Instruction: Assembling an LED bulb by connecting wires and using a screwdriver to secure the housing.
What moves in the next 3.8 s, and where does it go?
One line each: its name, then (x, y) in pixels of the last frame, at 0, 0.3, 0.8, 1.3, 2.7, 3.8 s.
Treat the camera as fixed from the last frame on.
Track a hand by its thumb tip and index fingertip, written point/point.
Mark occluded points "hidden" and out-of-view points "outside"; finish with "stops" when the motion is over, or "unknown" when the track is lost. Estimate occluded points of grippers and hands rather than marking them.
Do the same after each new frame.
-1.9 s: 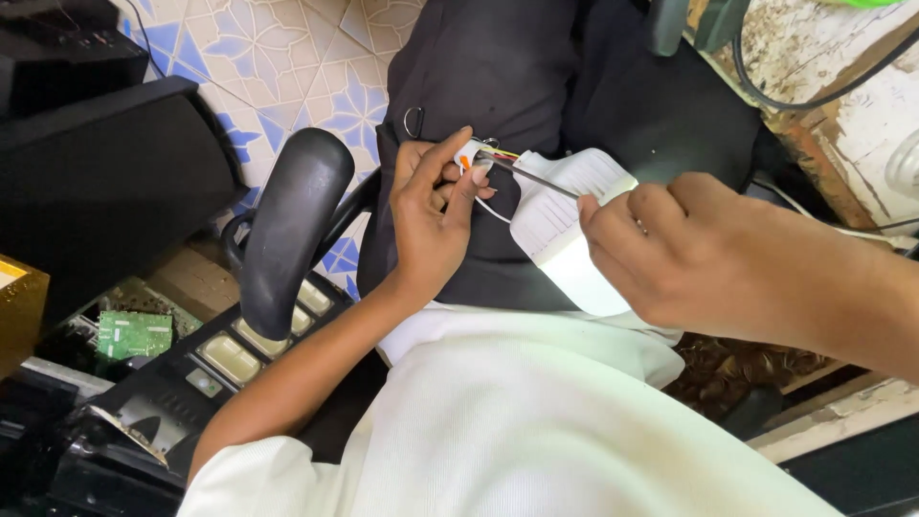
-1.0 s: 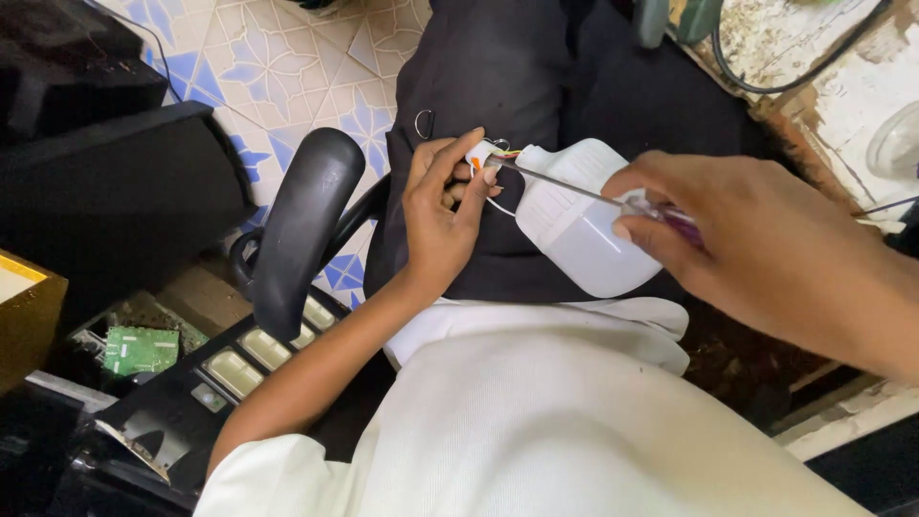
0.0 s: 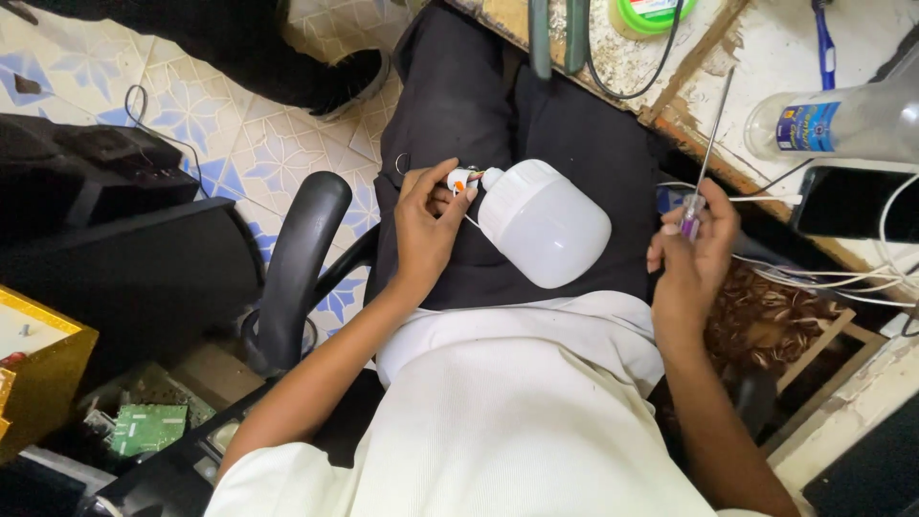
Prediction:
white LED bulb with cap: (540, 221) (539, 221) (535, 217) (535, 233) (574, 323) (534, 262)
purple-handled screwdriver: (702, 172) (717, 115) (724, 75) stops
left hand: (470, 191)/(451, 160) (474, 191)/(459, 162) (474, 192)/(462, 161) (476, 194)/(459, 153) (507, 268)/(522, 213) (509, 227)/(504, 164)
right hand: (673, 226)/(706, 185) (670, 163)/(728, 113) (650, 137)/(729, 86) (528, 295)/(582, 204) (572, 414)/(663, 294) (510, 349)/(600, 241)

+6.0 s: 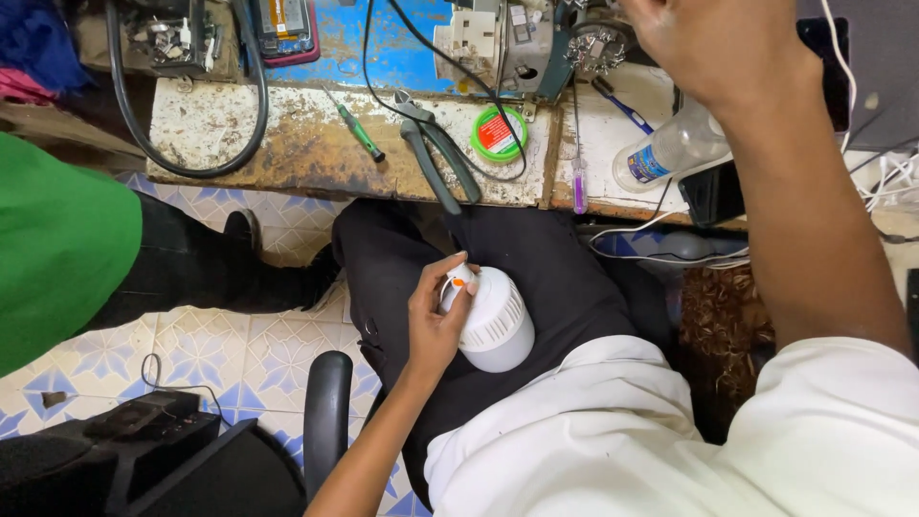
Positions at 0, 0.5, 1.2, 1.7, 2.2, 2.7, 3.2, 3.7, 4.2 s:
white LED bulb with cap: (491, 316) (489, 317) (486, 309) (481, 307) (482, 308) (477, 312) (472, 314) stops
left hand: (472, 284)/(464, 256) (470, 282)/(460, 252) (465, 279)/(459, 253) (462, 276)/(456, 247) (451, 277)/(455, 249) stops

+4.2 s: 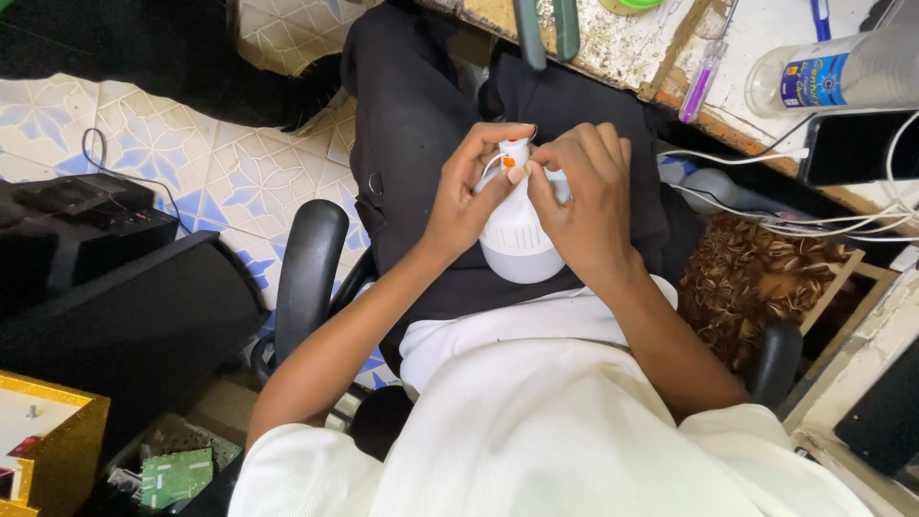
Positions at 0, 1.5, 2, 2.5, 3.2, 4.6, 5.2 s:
white LED bulb with cap: (520, 221) (528, 218) (528, 222) (526, 226) (522, 225) (516, 228) (534, 235)
purple-handled screwdriver: (715, 52) (715, 52) (764, 74) (738, 215) (708, 204) (691, 220) (731, 241)
left hand: (513, 165)/(525, 123) (523, 178)/(532, 136) (533, 182)/(528, 144) (529, 186)/(524, 156) (520, 183)/(516, 152) (513, 195)/(509, 162) (525, 213)/(520, 176)
right hand: (534, 160)/(535, 163) (567, 139)/(585, 162) (759, 105)/(787, 71) (827, 209)/(844, 215) (749, 224)/(785, 180) (730, 254)/(756, 204) (777, 269)/(766, 252)

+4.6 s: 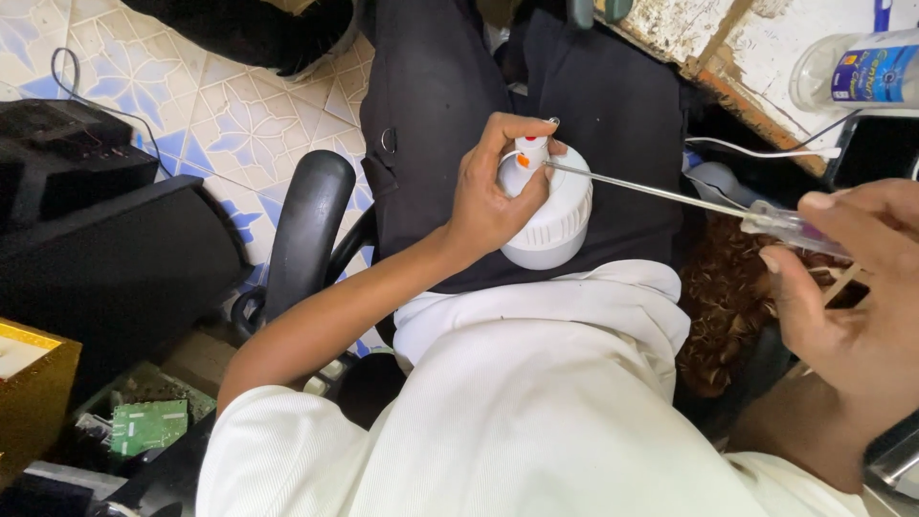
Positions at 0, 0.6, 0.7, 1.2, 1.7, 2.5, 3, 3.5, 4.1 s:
white LED bulb with cap: (547, 204) (565, 213) stops
purple-handled screwdriver: (732, 213) (758, 239) (753, 235) (746, 231) (718, 227) (712, 236) (708, 212) (706, 227) (668, 219)
left hand: (547, 168)/(549, 130) (557, 188)/(558, 147) (557, 189)/(558, 148) (556, 188)/(561, 147) (551, 176)/(555, 133) (549, 181)/(552, 138) (550, 181)/(554, 138) (545, 183)/(543, 141) (549, 193)/(549, 152)
right hand: (773, 252)/(812, 202) (808, 271)/(795, 253) (816, 257)/(801, 243) (788, 252)/(760, 248) (749, 268)/(722, 213) (722, 245)/(698, 227) (752, 230)/(726, 209) (696, 254)/(692, 241) (744, 268)/(677, 219)

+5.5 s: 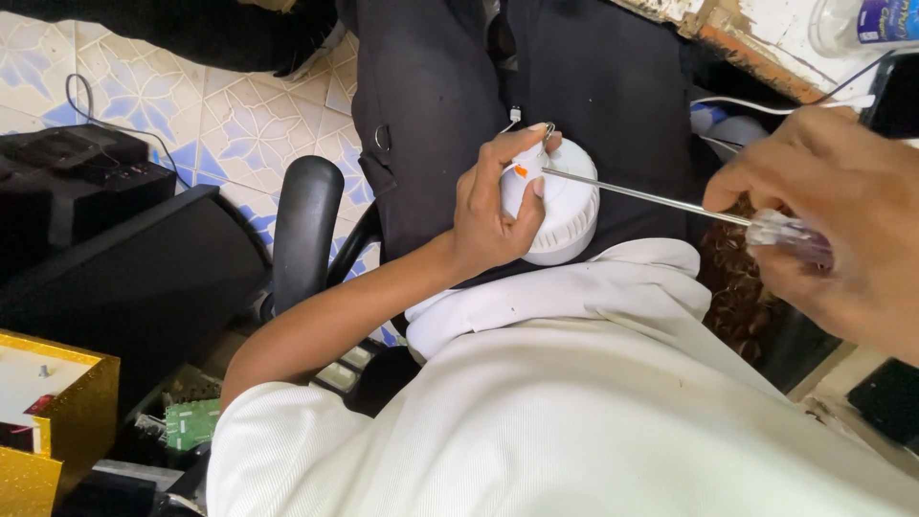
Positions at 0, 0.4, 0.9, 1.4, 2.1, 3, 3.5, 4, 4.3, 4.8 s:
white LED bulb with cap: (557, 200) (550, 199) (552, 199) (550, 202) (548, 205) (557, 207) (523, 227) (546, 190) (559, 169) (550, 178)
purple-handled screwdriver: (725, 217) (664, 204) (687, 199) (699, 181) (686, 195) (604, 158) (595, 268) (623, 182) (637, 188) (610, 206)
left hand: (537, 176)/(536, 131) (529, 169)/(526, 126) (531, 166)/(531, 122) (529, 161)/(527, 118) (524, 158)/(521, 116) (514, 133)/(523, 72) (481, 147)/(512, 89) (496, 116)/(525, 38) (530, 150)/(515, 46) (497, 144)/(492, 58)
right hand: (758, 248)/(718, 199) (730, 243)/(682, 202) (721, 214)/(724, 211) (709, 196)/(704, 177) (689, 211)/(670, 209) (615, 171)/(589, 163) (613, 206)/(549, 225) (587, 264)/(597, 167) (543, 251)/(638, 170) (538, 253)/(621, 199)

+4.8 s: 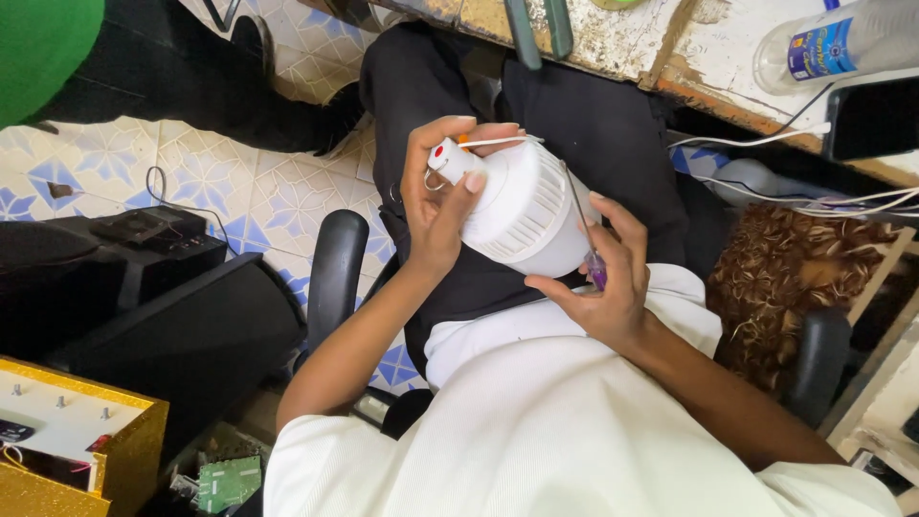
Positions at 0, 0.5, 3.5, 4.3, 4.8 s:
white LED bulb with cap: (523, 204) (528, 208) (537, 220) (527, 224) (524, 225)
purple-handled screwdriver: (586, 230) (592, 238) (704, 41) stops
left hand: (473, 177)/(465, 117) (477, 177)/(475, 116) (519, 172)/(515, 134) (520, 186)/(527, 138) (520, 186)/(526, 140)
right hand: (526, 272)/(587, 219) (537, 273)/(586, 227) outside (537, 175)/(531, 176) (531, 177)/(528, 174)

